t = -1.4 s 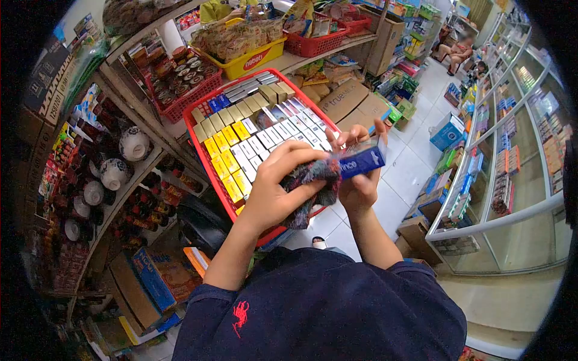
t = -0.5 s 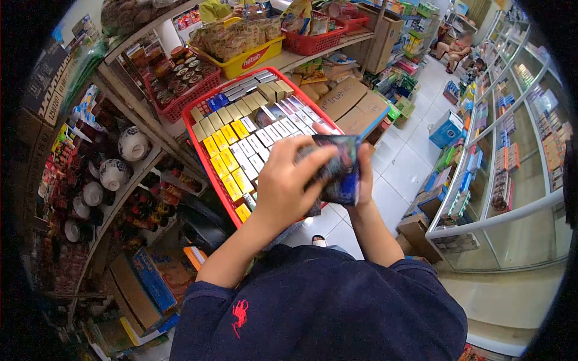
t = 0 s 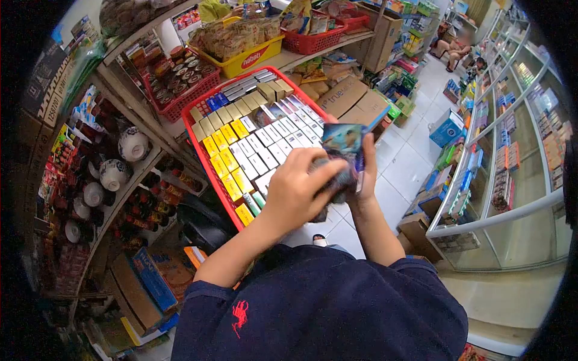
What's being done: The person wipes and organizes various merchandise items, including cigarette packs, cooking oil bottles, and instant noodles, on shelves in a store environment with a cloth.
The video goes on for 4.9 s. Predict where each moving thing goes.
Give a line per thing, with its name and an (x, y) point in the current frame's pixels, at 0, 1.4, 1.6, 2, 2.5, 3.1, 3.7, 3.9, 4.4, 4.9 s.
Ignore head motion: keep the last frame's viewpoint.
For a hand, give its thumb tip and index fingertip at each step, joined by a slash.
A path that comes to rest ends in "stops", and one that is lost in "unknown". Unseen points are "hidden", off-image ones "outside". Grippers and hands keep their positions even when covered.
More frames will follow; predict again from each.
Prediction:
multicolored knitted cloth: (332, 179) (308, 140) (341, 166) (259, 124) (162, 235) (158, 264) (166, 261) (167, 264) (163, 245) (196, 199)
blue cigarette pack: (344, 153) (378, 130) (372, 129) (337, 149) (205, 94) (203, 107) (221, 99) stops
silver cigarette pack with round emblem: hidden hidden hidden hidden hidden hidden hidden hidden (197, 98) (190, 180)
left hand: (329, 186)/(341, 163) (312, 142)/(313, 114) (334, 175)/(349, 151) (256, 132)/(255, 111) (151, 227)/(143, 222) (149, 259)/(140, 255) (156, 254)/(146, 249) (158, 256)/(149, 252) (150, 240)/(137, 229) (218, 197)/(188, 163)
right hand: (371, 135)/(329, 123) (410, 124)/(384, 99) (401, 123)/(379, 106) (371, 134)/(337, 107) (214, 101)/(213, 70) (203, 114)/(193, 96) (230, 97)/(239, 86) (230, 99)/(239, 87) (194, 75)/(196, 67) (192, 187)/(186, 163)

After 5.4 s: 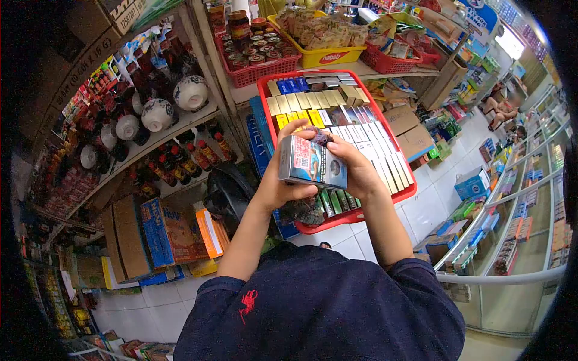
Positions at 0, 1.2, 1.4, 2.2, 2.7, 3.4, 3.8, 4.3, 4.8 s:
multicolored knitted cloth: (305, 206) (342, 132) (312, 174) (334, 145) (329, 159) (356, 167) (373, 158) (365, 169) (388, 166)
silver cigarette pack with round emblem: (313, 163) (313, 160) (305, 143) (311, 153) (311, 157) (338, 172) (346, 171) (341, 168) (344, 182)
left hand: (320, 194)/(309, 133) (301, 143)/(322, 138) (284, 137)/(310, 130) (292, 135)/(318, 129) (295, 140)/(319, 133) (330, 163)/(344, 150) (332, 182)/(346, 156) (346, 179)/(346, 144) (357, 170)/(350, 149)
right hand: (330, 141)/(310, 132) (333, 133)/(339, 111) (309, 179)/(302, 164) (324, 158)/(321, 145) (329, 161)/(325, 146) (354, 163)/(357, 146) (365, 158)/(365, 142) (365, 172)/(368, 154) (389, 163)/(402, 149)

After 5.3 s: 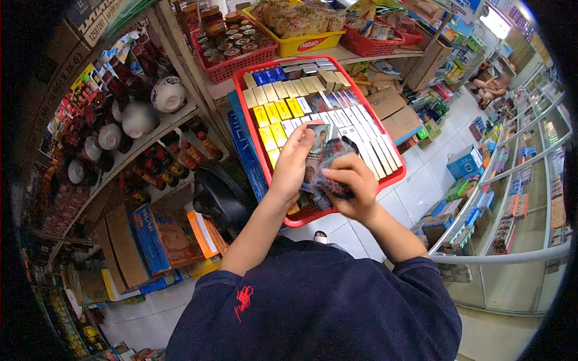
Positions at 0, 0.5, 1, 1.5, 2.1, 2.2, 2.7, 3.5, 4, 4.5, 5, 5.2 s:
multicolored knitted cloth: (332, 171) (356, 158) (335, 181) (350, 167) (375, 160) (362, 172) (354, 165) (344, 157) (346, 160) (346, 167) (342, 168) (342, 163)
silver cigarette pack with round emblem: (314, 155) (326, 181) (324, 156) (329, 161) (342, 130) (345, 131) (338, 130) (343, 139) (344, 139) (339, 142) (323, 134) (320, 134)
left hand: (309, 128)/(324, 125) (328, 139)/(340, 132) (317, 131)/(335, 127) (318, 128)/(331, 119) (322, 112)/(341, 108) (324, 112)/(346, 111) (313, 119)/(332, 107) (328, 131)/(347, 129) (325, 133)/(344, 130) (322, 130)/(343, 123) (295, 115)/(323, 105) (297, 114)/(317, 105)
right hand: (329, 186)/(325, 172) (347, 163)/(357, 145) (331, 200)/(331, 185) (337, 177)/(346, 156) (365, 169)/(377, 151) (359, 178)/(363, 166) (346, 174)/(352, 158) (343, 154)/(351, 139) (341, 151)/(353, 146) (337, 164)/(349, 154) (327, 177)/(337, 162) (326, 173)/(336, 159)

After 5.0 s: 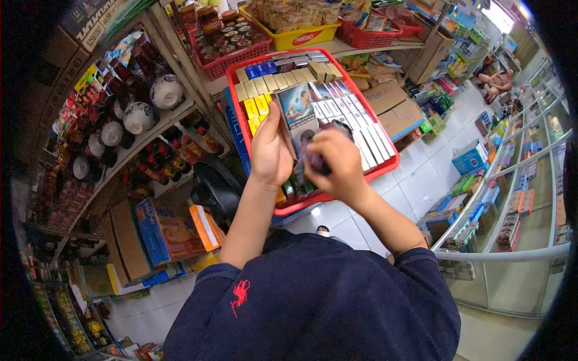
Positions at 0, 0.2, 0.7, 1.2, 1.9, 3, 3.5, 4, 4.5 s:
multicolored knitted cloth: (321, 153) (322, 149) (316, 125) (319, 138) (435, 180) (430, 200) (426, 200) (423, 184) (300, 158)
silver cigarette pack with round emblem: (300, 119) (297, 119) (301, 134) (282, 119) (283, 66) (293, 52) (288, 57) (286, 62) (284, 66)
left hand: (270, 102)/(299, 91) (272, 101)/(294, 92) (296, 110)/(309, 102) (257, 101)/(283, 92) (280, 69)/(271, 45) (302, 54)/(285, 46) (292, 60)/(285, 51) (321, 80)/(318, 53) (302, 181)/(286, 137)
right hand: (307, 163)/(315, 147) (307, 159)/(314, 145) (309, 131)/(311, 114) (295, 184)/(290, 175) (450, 188)/(461, 184) (435, 199)/(443, 195) (428, 198)/(437, 192) (428, 183)/(436, 177) (318, 149)/(310, 122)

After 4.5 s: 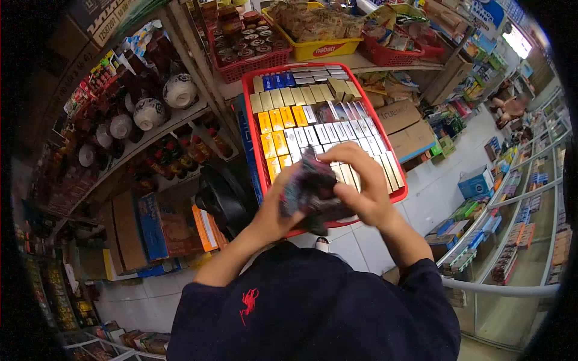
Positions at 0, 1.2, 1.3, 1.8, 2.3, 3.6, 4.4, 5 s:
multicolored knitted cloth: (312, 191) (250, 202) (250, 202) (253, 204) (252, 204) (254, 204) stops
gray and white cigarette pack: (309, 114) (332, 103) (337, 103) (339, 105) hidden hidden (337, 103) (362, 103)
left hand: (310, 210)/(299, 164) (249, 203)/(248, 185) (249, 202)/(248, 185) (250, 202)/(249, 185) (250, 205)/(248, 187) stops
right hand: (332, 190)/(327, 160) (326, 112)/(338, 92) (332, 111)/(346, 89) (331, 115)/(344, 86) (326, 112)/(334, 105) (328, 118)/(322, 118) (337, 103)/(335, 92) (358, 94)/(360, 90)

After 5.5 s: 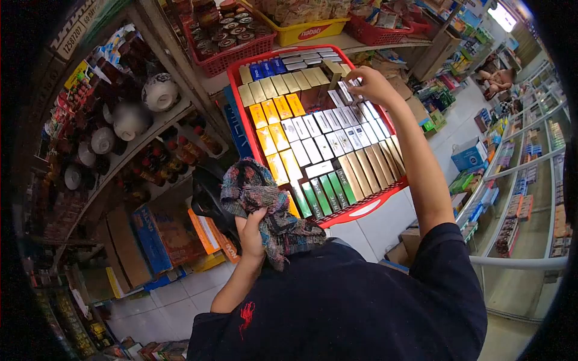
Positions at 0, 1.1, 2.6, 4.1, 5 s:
multicolored knitted cloth: (265, 208) (261, 210) (261, 209) (261, 210) (277, 41)
gray and white cigarette pack: (355, 88) (331, 137) (311, 97) (321, 105) (321, 105)
red and gray cigarette pack with white top: (319, 169) (319, 169) (319, 169) (311, 169) (379, 151)
left hand: (261, 209)/(256, 190) (259, 213)/(253, 194) (260, 216)/(252, 194) (258, 212)/(254, 191) (272, 71)/(266, 33)
right hand: (349, 89)/(348, 80) (356, 133)/(354, 117) (311, 92)/(315, 86) (308, 175)/(332, 162) (405, 162)/(415, 140)

